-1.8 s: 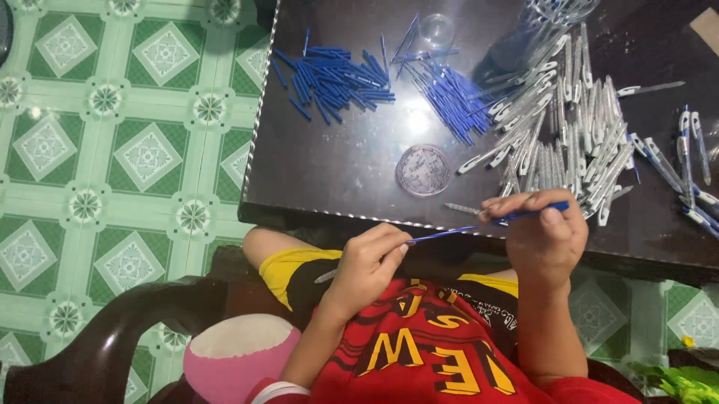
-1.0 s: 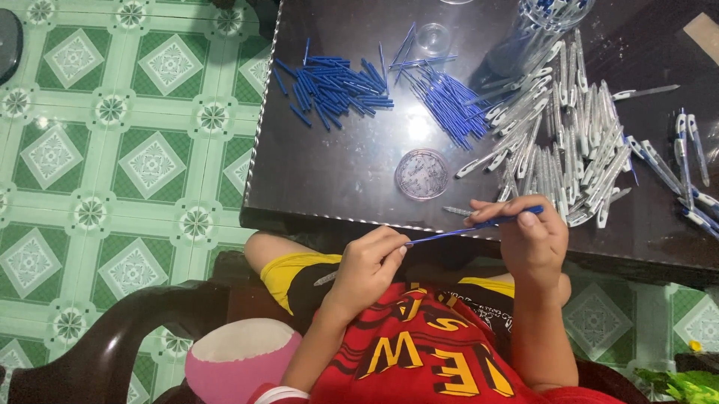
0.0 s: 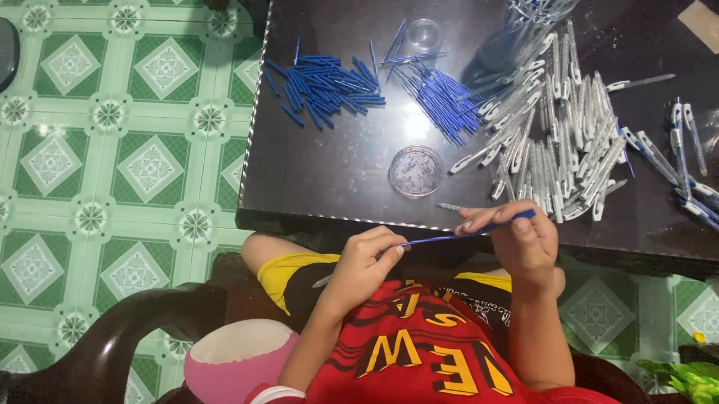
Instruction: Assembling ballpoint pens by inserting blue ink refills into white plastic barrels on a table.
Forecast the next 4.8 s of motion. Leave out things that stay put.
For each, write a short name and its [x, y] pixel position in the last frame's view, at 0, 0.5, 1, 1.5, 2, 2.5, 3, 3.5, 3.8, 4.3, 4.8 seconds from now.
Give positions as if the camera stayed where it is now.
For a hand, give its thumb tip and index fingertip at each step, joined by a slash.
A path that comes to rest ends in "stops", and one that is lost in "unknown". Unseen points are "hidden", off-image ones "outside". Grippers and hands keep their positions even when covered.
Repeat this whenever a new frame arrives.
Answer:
clear pen barrel with white clip: [326, 281] hidden hidden hidden [422, 249] hidden hidden hidden [529, 230] [476, 217] outside
thin blue ink refill: [434, 239] [440, 242] [447, 235] [451, 232] hidden hidden hidden hidden hidden hidden hidden
dark blue plastic tube: [502, 222] [491, 219] [496, 204] [485, 199] hidden hidden hidden hidden hidden [537, 179] hidden
left hand: [399, 245]/[410, 245] [410, 253]/[423, 256] [424, 251]/[436, 255] [436, 246]/[449, 249] [404, 208]/[432, 202] [441, 247]/[505, 193] [553, 347]/[620, 240] [538, 301]/[578, 190] [509, 232]/[515, 239] [481, 197]/[494, 206] [369, 159]/[357, 153]
right hand: [521, 225]/[497, 222] [499, 217]/[488, 209] [505, 200]/[508, 172] [490, 198]/[500, 163] [438, 241]/[434, 232] [510, 258]/[510, 280] [535, 255]/[543, 265] [514, 261]/[529, 246] [559, 230]/[577, 224] [526, 188]/[553, 168] outside

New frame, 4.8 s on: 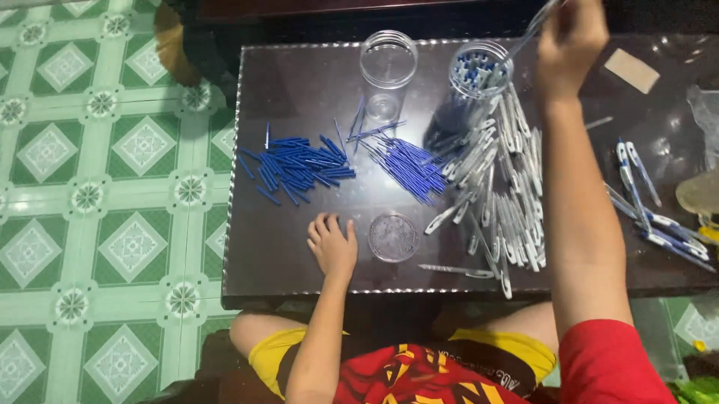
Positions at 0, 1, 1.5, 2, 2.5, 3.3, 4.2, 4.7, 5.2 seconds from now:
clear pen barrel with white clip: hidden hidden [566, 259] [543, 270] [571, 283] [529, 315] [456, 315] [446, 311] [440, 308]
thin blue ink refill: hidden hidden hidden hidden [499, 233] [544, 293] [421, 260] [420, 277] [425, 266]
left hand: [350, 222]/[337, 216] [348, 224]/[339, 220] [403, 188]/[410, 185] [399, 191]/[402, 190] [478, 226]/[492, 226] [528, 274]/[526, 273] [404, 237]/[426, 244] [415, 275]/[428, 266] [365, 245]/[366, 240]
right hand: [558, 12]/outside [537, 168]/[541, 167] [541, 259]/[548, 237] [560, 253]/[524, 268] [585, 266]/[546, 292] [544, 330]/[512, 268] [455, 327]/[436, 280] [446, 315]/[428, 280] [437, 290]/[428, 266]

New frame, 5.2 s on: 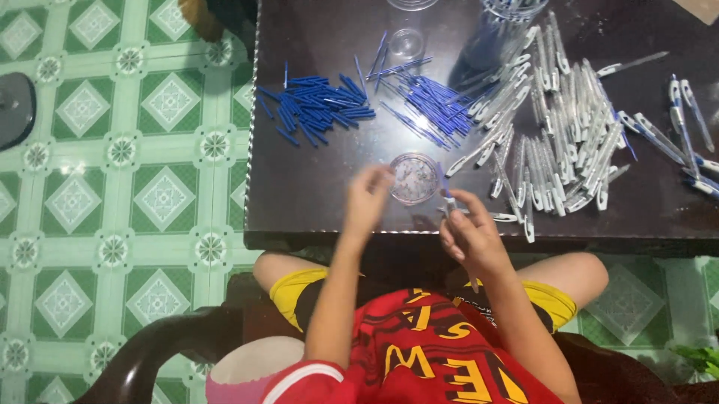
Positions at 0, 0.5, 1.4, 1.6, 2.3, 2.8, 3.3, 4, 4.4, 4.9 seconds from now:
clear pen barrel with white clip: [458, 230] [483, 240] [417, 257] [418, 258] [426, 255] [446, 259] [462, 272] [538, 144] hidden hidden
thin blue ink refill: [445, 189] [476, 183] [389, 238] [390, 240] [407, 242] hidden hidden hidden hidden hidden
dark blue plastic tube: hidden [307, 131] [350, 226] [353, 228] [390, 231] [418, 219] [440, 225] hidden hidden hidden
left hand: [384, 173]/[386, 169] [311, 142]/[306, 143] [332, 221]/[335, 223] [335, 222]/[338, 223] [374, 224]/[390, 216] [409, 209]/[417, 193] [438, 225]/[440, 219] [383, 166]/[381, 157] [369, 169]/[366, 166] [371, 170]/[368, 169]
right hand: [456, 212]/[448, 189] [482, 218]/[477, 193] [418, 258]/[395, 240] [419, 259]/[397, 243] [423, 256]/[405, 236] [449, 255]/[425, 246] [459, 244]/[431, 247] [531, 132]/[569, 87] unknown

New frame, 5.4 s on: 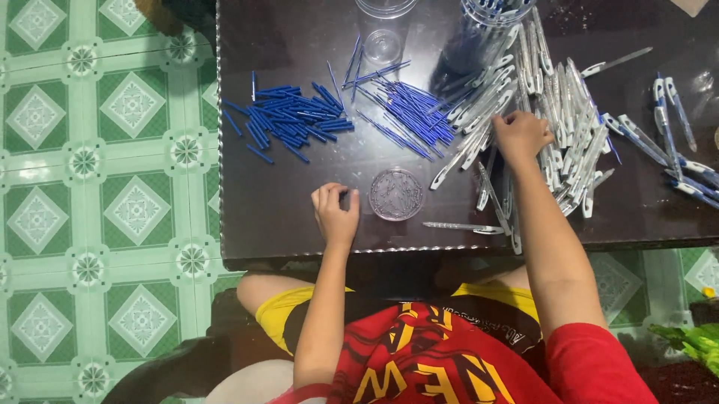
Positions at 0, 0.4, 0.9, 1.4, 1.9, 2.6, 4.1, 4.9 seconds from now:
clear pen barrel with white clip: hidden hidden hidden hidden [597, 174] [684, 217] hidden [411, 219]
left hand: [356, 190]/[347, 191] [394, 219]/[382, 197] [398, 223]/[386, 197] [390, 201]/[386, 197] [391, 202]/[388, 203] [391, 205]/[392, 202] [396, 201]/[395, 200] [404, 211]/[407, 211]
right hand: [493, 118]/[502, 126] [492, 116]/[500, 124] [493, 120]/[504, 116] [505, 112]/[525, 91] [601, 178]/[620, 158] [670, 226]/[681, 211] [473, 180]/[475, 170] [423, 236]/[408, 213]

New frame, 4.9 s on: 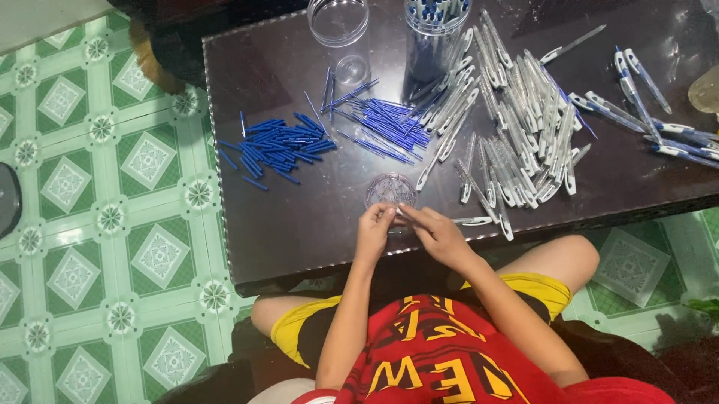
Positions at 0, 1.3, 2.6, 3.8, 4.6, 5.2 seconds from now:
clear pen barrel with white clip: [402, 212] [412, 232] [436, 231] [453, 228] [442, 233] [440, 232]
left hand: [395, 206]/[399, 206] [404, 219]/[387, 233] [440, 216]/[415, 221] [366, 154]/[366, 152] [364, 163]/[375, 158] [371, 157]/[378, 151]
right hand: [416, 227]/[399, 207] [414, 239]/[399, 217] [428, 237]/[421, 223] [443, 216]/[446, 197] [433, 224]/[433, 205] [430, 224]/[430, 203]

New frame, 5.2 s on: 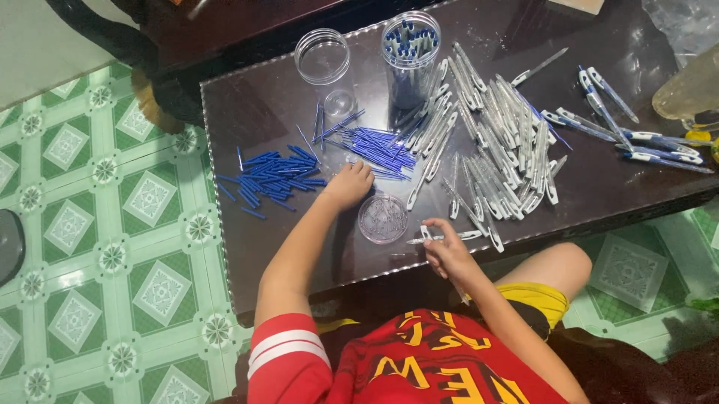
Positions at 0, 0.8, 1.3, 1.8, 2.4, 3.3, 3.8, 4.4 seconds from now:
clear pen barrel with white clip: [435, 249] [411, 255] [408, 258] [402, 256] [415, 258] [413, 263] [425, 268] [421, 278]
thin blue ink refill: [371, 195] [355, 211] [352, 218] [360, 222] [386, 214] [382, 230] [392, 237] [386, 252]
dark blue plastic tube: hidden hidden hidden hidden hidden [357, 225] [352, 240] [346, 248]
left hand: [365, 183]/[371, 176] [349, 206]/[343, 192] [348, 213]/[341, 199] [362, 222]/[362, 209] [334, 209]/[334, 210] [345, 230]/[358, 222] [339, 237]/[355, 238] [335, 241]/[345, 247]
right hand: [425, 242]/[423, 223] [406, 261]/[399, 239] [405, 265]/[396, 244] [399, 264]/[391, 242] [406, 250]/[400, 227] [407, 265]/[396, 243] [420, 271]/[407, 248] [419, 283]/[403, 263]

